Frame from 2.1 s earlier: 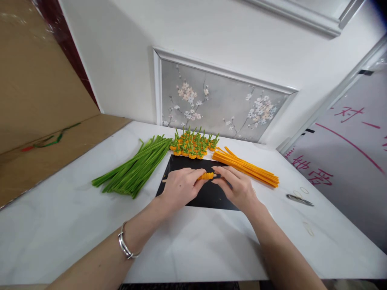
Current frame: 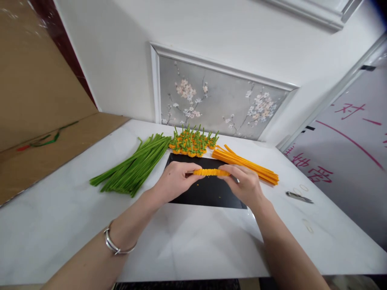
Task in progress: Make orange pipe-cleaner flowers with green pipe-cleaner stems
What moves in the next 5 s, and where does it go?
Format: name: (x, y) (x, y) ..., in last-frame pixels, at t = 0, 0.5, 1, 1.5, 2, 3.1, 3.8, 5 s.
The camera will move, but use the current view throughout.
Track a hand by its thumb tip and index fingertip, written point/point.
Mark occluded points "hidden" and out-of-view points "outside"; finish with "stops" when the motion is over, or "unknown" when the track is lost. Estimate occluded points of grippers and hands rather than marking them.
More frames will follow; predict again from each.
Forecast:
left hand: (202, 175)/(203, 175) (202, 174)/(201, 168) (203, 171)/(199, 173) (202, 171)/(199, 174) (202, 178)/(202, 176) (200, 174)/(205, 172) (206, 179)/(206, 178) (205, 174)/(207, 172)

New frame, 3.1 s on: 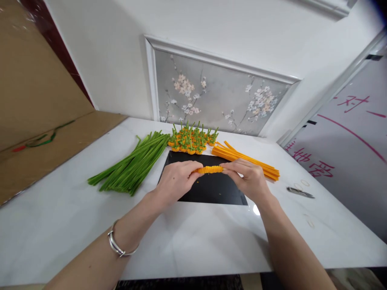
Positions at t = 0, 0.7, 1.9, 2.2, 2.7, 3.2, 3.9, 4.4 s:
coiled orange pipe cleaner: (210, 169) (206, 172) (208, 170) (211, 171) (209, 173) (206, 176) (194, 173) (196, 173)
thin wooden stick: hidden hidden hidden hidden (210, 173) (214, 175) (214, 170) (224, 163)
left hand: (199, 172)/(204, 170) (205, 176)/(206, 175) (204, 172)/(206, 169) (206, 175)/(208, 171) (207, 179)/(206, 171) (211, 182)/(210, 178) (200, 175)/(200, 178) (202, 177)/(204, 175)
right hand: (225, 170)/(218, 167) (223, 172)/(217, 169) (225, 170)/(219, 169) (225, 170)/(219, 171) (224, 169)/(225, 179) (216, 171)/(218, 184) (229, 163)/(232, 176) (237, 163)/(237, 171)

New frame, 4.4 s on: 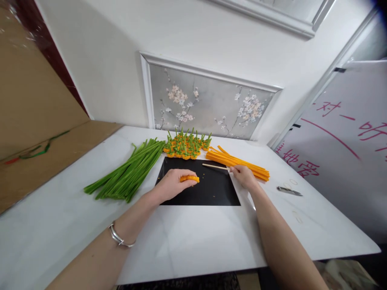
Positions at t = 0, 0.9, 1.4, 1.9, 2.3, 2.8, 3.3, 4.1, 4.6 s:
coiled orange pipe cleaner: (190, 178) (192, 183) (192, 186) (192, 182) (188, 174) (189, 175) (194, 176) (195, 177) (195, 179)
thin wooden stick: (218, 167) (210, 176) stops
green pipe cleaner: hidden hidden hidden hidden (232, 176) (230, 177) (225, 180) stops
right hand: (230, 167)/(231, 174) (142, 188)/(136, 192) (137, 186)/(130, 191) unknown

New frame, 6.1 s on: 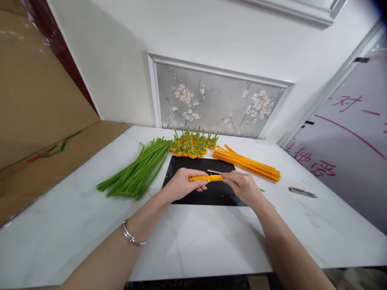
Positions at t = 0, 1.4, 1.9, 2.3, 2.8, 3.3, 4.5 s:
right hand: (225, 178)/(219, 178) (231, 177)/(223, 172) (230, 179)/(223, 170) (228, 178)/(224, 180) (229, 177)/(225, 178) (223, 180)/(216, 180) (220, 180)/(217, 176)

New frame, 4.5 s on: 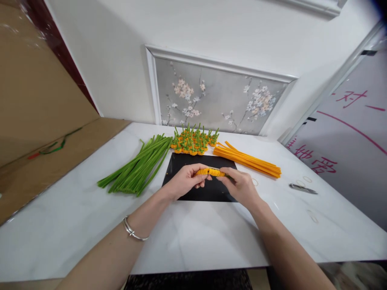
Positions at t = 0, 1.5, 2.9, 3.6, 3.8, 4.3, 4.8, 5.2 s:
coiled orange pipe cleaner: (210, 172) (210, 179) (208, 157) (206, 164) (206, 164) (204, 167) (206, 166) (210, 168)
green pipe cleaner: (226, 175) (223, 178) (224, 161) (213, 178) (212, 172) (210, 177) (211, 176) (218, 179)
left hand: (210, 177)/(213, 174) (211, 183)/(212, 184) (202, 170)/(204, 169) (210, 172)/(209, 168) (212, 177)/(214, 168) (215, 181)/(214, 160) (216, 178)/(213, 154) (215, 179)/(216, 163)
right hand: (220, 176)/(218, 172) (219, 179)/(212, 173) (223, 185)/(213, 180) (219, 177)/(214, 179) (219, 176)/(216, 177) (217, 181)/(216, 183) (217, 181)/(214, 182) (222, 175)/(218, 177)

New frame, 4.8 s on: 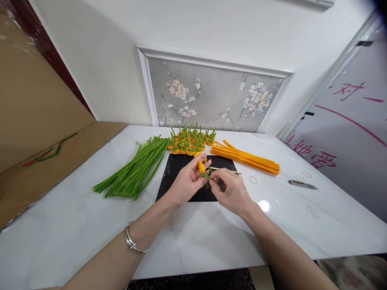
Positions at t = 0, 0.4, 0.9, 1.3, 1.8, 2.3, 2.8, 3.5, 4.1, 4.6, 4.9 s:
coiled orange pipe cleaner: (201, 167) (206, 169) (204, 176) (204, 183) (207, 174) (210, 176) (210, 181) (207, 174) (207, 171) (207, 176) (206, 173)
green pipe cleaner: (207, 177) (215, 179) (214, 186) (214, 192) (214, 188) (216, 189) (215, 192) (210, 190) (212, 185) stops
left hand: (212, 178)/(209, 154) (211, 179)/(212, 163) (208, 178)/(212, 179) (211, 186)/(215, 187) (208, 178)/(210, 174) (209, 182)/(211, 171) (209, 183)/(210, 182) (205, 174)/(204, 173) (204, 171)/(207, 168) (208, 179)/(211, 173) (207, 176)/(205, 172)
right hand: (214, 181)/(211, 182) (218, 175)/(215, 178) (220, 176)/(215, 181) (216, 186)/(214, 180) (222, 179)/(219, 176) (224, 180)/(219, 178) (221, 184)/(218, 184) (220, 185)/(217, 187) (221, 172)/(221, 176) (221, 176)/(218, 179) (223, 174)/(219, 176)

